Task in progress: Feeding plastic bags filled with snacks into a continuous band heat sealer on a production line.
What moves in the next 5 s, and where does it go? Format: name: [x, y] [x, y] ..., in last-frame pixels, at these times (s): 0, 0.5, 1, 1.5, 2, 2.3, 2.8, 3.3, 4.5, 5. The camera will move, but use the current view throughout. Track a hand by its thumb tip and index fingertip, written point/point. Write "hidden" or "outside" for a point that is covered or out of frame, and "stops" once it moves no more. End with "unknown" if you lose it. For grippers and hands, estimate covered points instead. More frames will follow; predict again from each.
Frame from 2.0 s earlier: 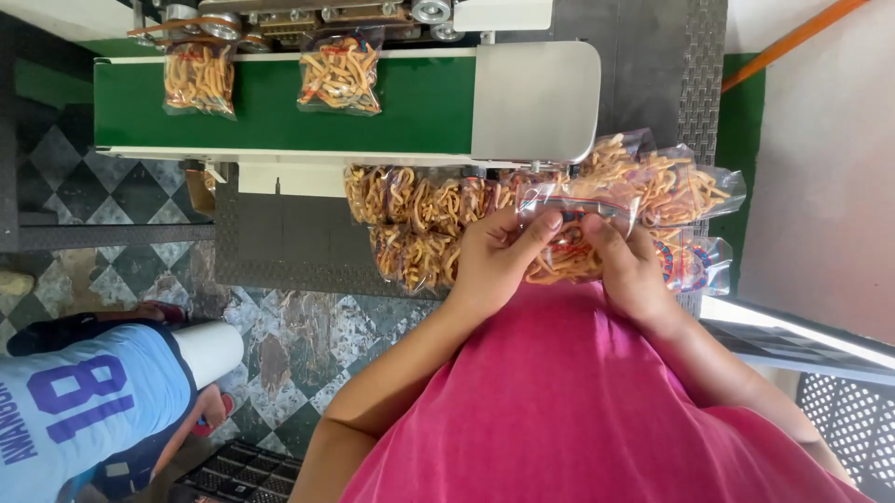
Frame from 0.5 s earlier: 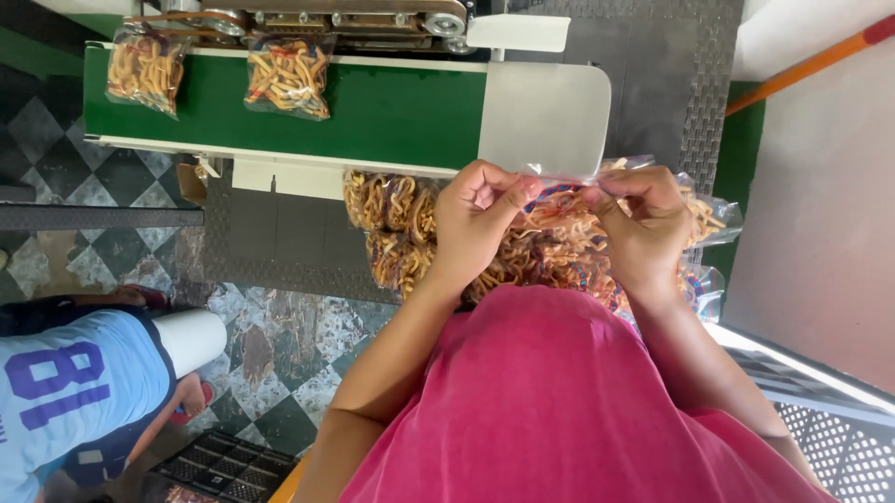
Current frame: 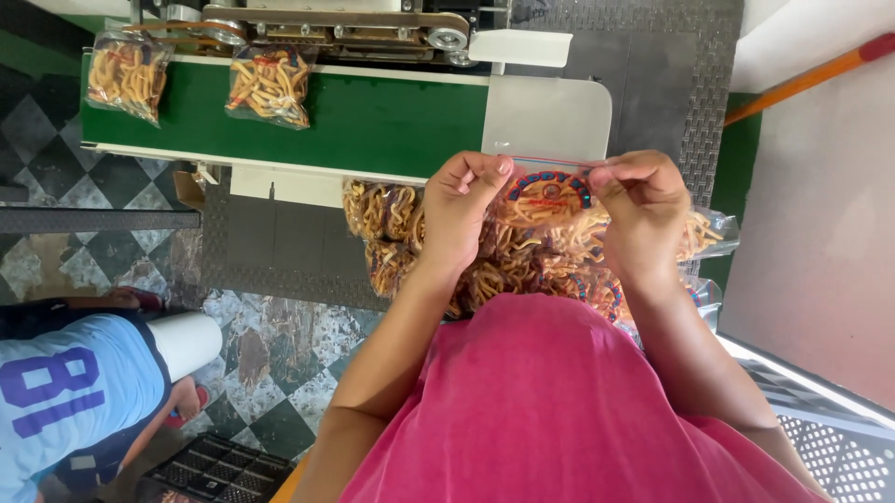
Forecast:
clear bag of snack sticks: [545, 200] [530, 121] [527, 69] [485, 55] [449, 86] [461, 149] [441, 179] stops
clear bag of snack sticks: [383, 267] [383, 267] [383, 267] [383, 267] [383, 267] [383, 267] [383, 267] [379, 270] [558, 278] [551, 315]
left hand: [510, 159]/[503, 166] [500, 109]/[491, 118] [483, 91]/[486, 95] [454, 60]/[455, 65] [417, 67]/[415, 51] [465, 260]/[492, 240] [350, 280]/[371, 247] [378, 282]/[374, 278] [539, 249]/[536, 285] [570, 278]/[568, 280]
right hand: [594, 171]/[614, 179] [564, 113]/[579, 123] [572, 78]/[584, 92] [543, 45]/[549, 63] [527, 42]/[544, 59] [541, 89]/[560, 102] [543, 121]/[552, 116] [539, 116]/[542, 117] [569, 264]/[552, 263] [567, 282]/[564, 279]

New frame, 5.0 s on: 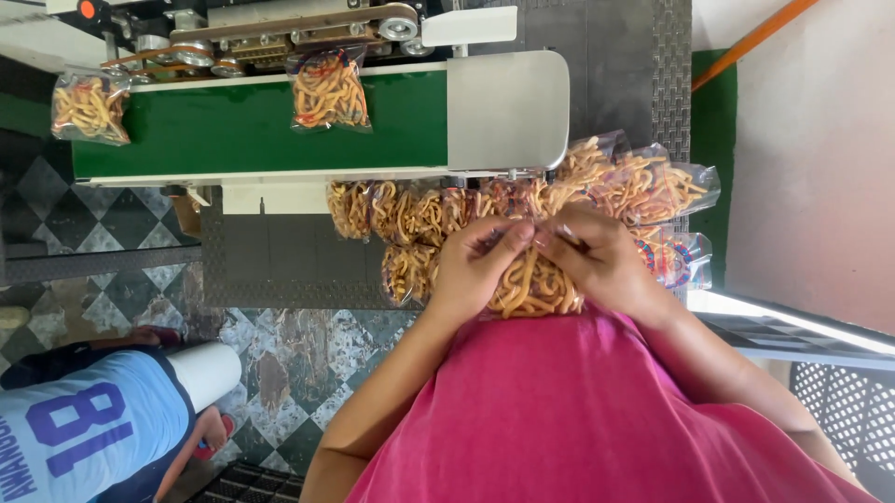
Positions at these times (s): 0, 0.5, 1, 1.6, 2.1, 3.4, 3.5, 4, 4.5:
clear bag of snack sticks: [531, 277] [530, 245] [526, 219] [507, 191] [486, 111] [411, 70] [407, 74] [266, 79] [266, 79]
clear bag of snack sticks: [348, 210] [348, 210] [348, 210] [348, 210] [348, 210] [348, 210] [348, 210] [339, 210] [423, 209]
left hand: [535, 229]/[535, 233] [515, 208]/[512, 214] [513, 198]/[510, 172] [486, 166]/[477, 166] [453, 82]/[457, 90] [301, 213]/[304, 209] [311, 251]/[310, 236] [325, 228]/[322, 231] [419, 231]/[416, 230]
right hand: [539, 238]/[536, 236] [575, 203]/[570, 207] [566, 172]/[564, 184] [581, 146]/[583, 157] [538, 77]/[537, 89] [473, 17]/[496, 37] [475, 16]/[498, 36] [517, 91]/[520, 87] [502, 230]/[499, 204]

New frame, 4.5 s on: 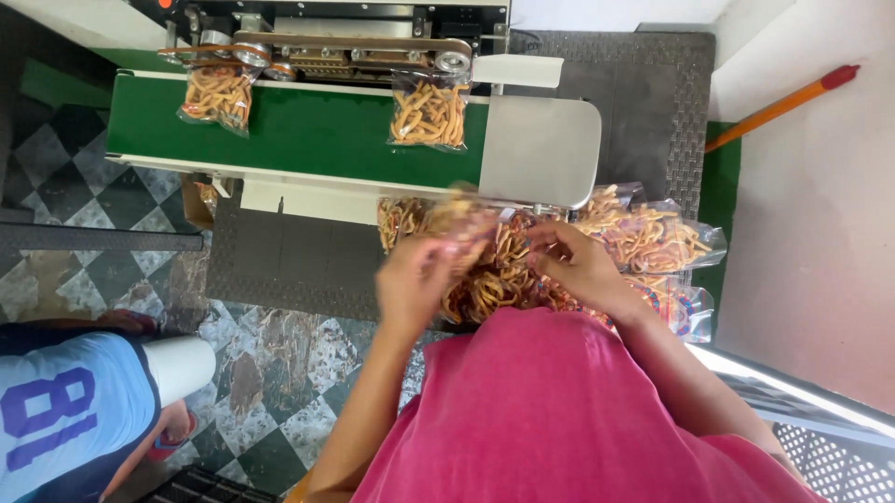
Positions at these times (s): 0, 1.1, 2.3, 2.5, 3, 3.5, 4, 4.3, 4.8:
clear bag of snack sticks: [459, 228] [575, 283] [508, 82] [498, 78] [506, 109] stops
clear bag of snack sticks: hidden hidden [528, 240] [528, 240] [528, 240] [541, 247] [575, 283] [572, 273] [547, 172]
left hand: [451, 248]/[448, 247] [541, 243]/[554, 249] [467, 78]/[465, 80] [460, 76]/[457, 81] [397, 126]/[397, 123] [519, 232]/[522, 214] [566, 263]/[560, 255] [538, 221]/[539, 246] [503, 144]/[501, 147]
right hand: [531, 258]/[529, 233] [580, 247]/[571, 244] [545, 65]/[554, 88] [539, 65]/[549, 83] [574, 150]/[582, 151] [561, 257]/[567, 259] [569, 282]/[574, 247] [587, 246]/[574, 244] [582, 133]/[576, 138]

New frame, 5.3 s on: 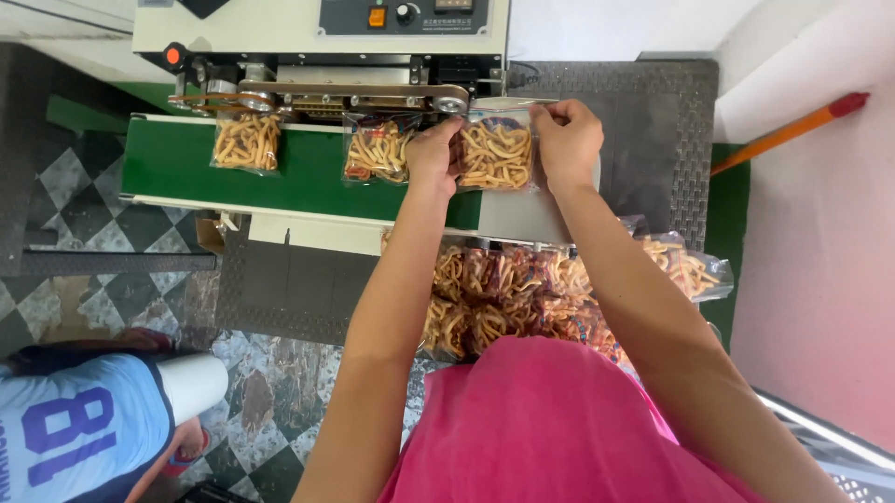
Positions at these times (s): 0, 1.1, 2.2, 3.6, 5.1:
clear bag of snack sticks: [495, 149] [263, 183] stops
clear bag of snack sticks: hidden [404, 319] [565, 354] [568, 331] [501, 149]
left hand: [460, 117]/[455, 127] [408, 331]/[403, 328] [576, 319]/[570, 297] [537, 281]/[538, 274] [469, 120]/[464, 128]
right hand: [533, 110]/[541, 111] [546, 161]/[555, 157] [586, 308]/[576, 306] [567, 317]/[555, 279] [539, 108]/[554, 132]

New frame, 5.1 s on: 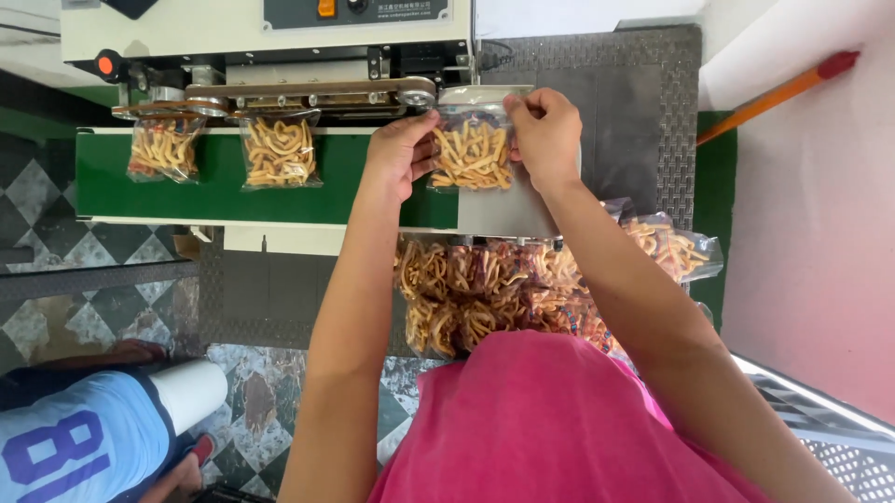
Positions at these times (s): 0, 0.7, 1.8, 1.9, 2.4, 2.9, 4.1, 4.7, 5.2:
clear bag of snack sticks: [473, 148] [442, 153] [389, 242] stops
clear bag of snack sticks: [410, 265] [410, 265] [508, 351] [522, 335] [548, 370] [548, 403] [523, 209] [469, 142] [455, 157]
left hand: [439, 113]/[434, 122] [384, 130]/[383, 125] [477, 299]/[493, 293] [478, 355]/[488, 255] [543, 339]/[549, 322] [543, 369]/[567, 341] [484, 162]/[475, 172] [432, 115]/[430, 116] [393, 143]/[389, 132]
right hand: [512, 96]/[529, 123] [493, 90]/[514, 113] [505, 376]/[499, 311] [499, 353]/[500, 286] [545, 346]/[547, 303] [545, 340]/[535, 318] [563, 146]/[552, 161] [506, 93]/[515, 109] [499, 88]/[523, 108]

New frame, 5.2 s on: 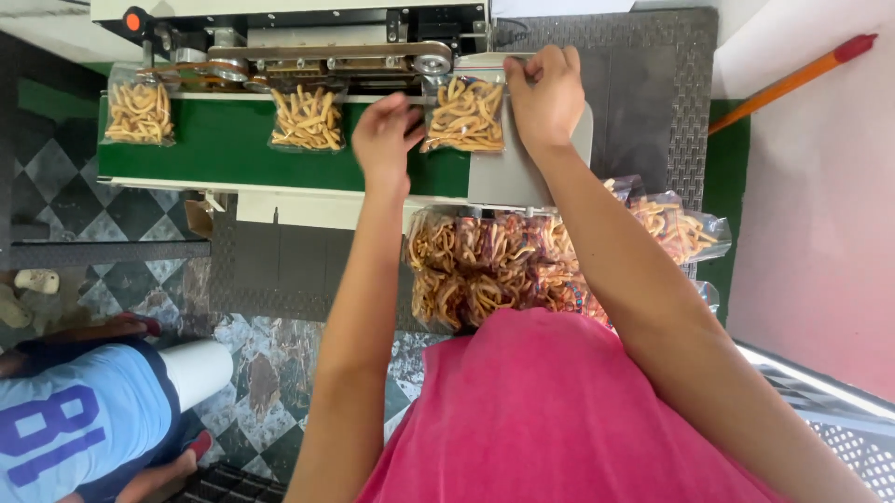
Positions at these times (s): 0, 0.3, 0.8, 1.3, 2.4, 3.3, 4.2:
clear bag of snack sticks: [466, 112] [444, 126] [411, 176] stops
clear bag of snack sticks: [432, 240] [432, 240] [422, 269] [549, 289] [550, 325] [544, 253] [522, 168]
left hand: [405, 111]/[401, 100] [395, 272]/[396, 249] [390, 255]/[395, 256] [543, 282]/[538, 273] [536, 262]/[564, 268] [503, 225]/[499, 230] [488, 135]/[484, 142]
right hand: [511, 58]/[533, 78] [505, 61]/[529, 78] [506, 262]/[502, 231] [518, 318]/[522, 303] [541, 281]/[538, 282] [581, 224]/[587, 235] [558, 127]/[553, 149]

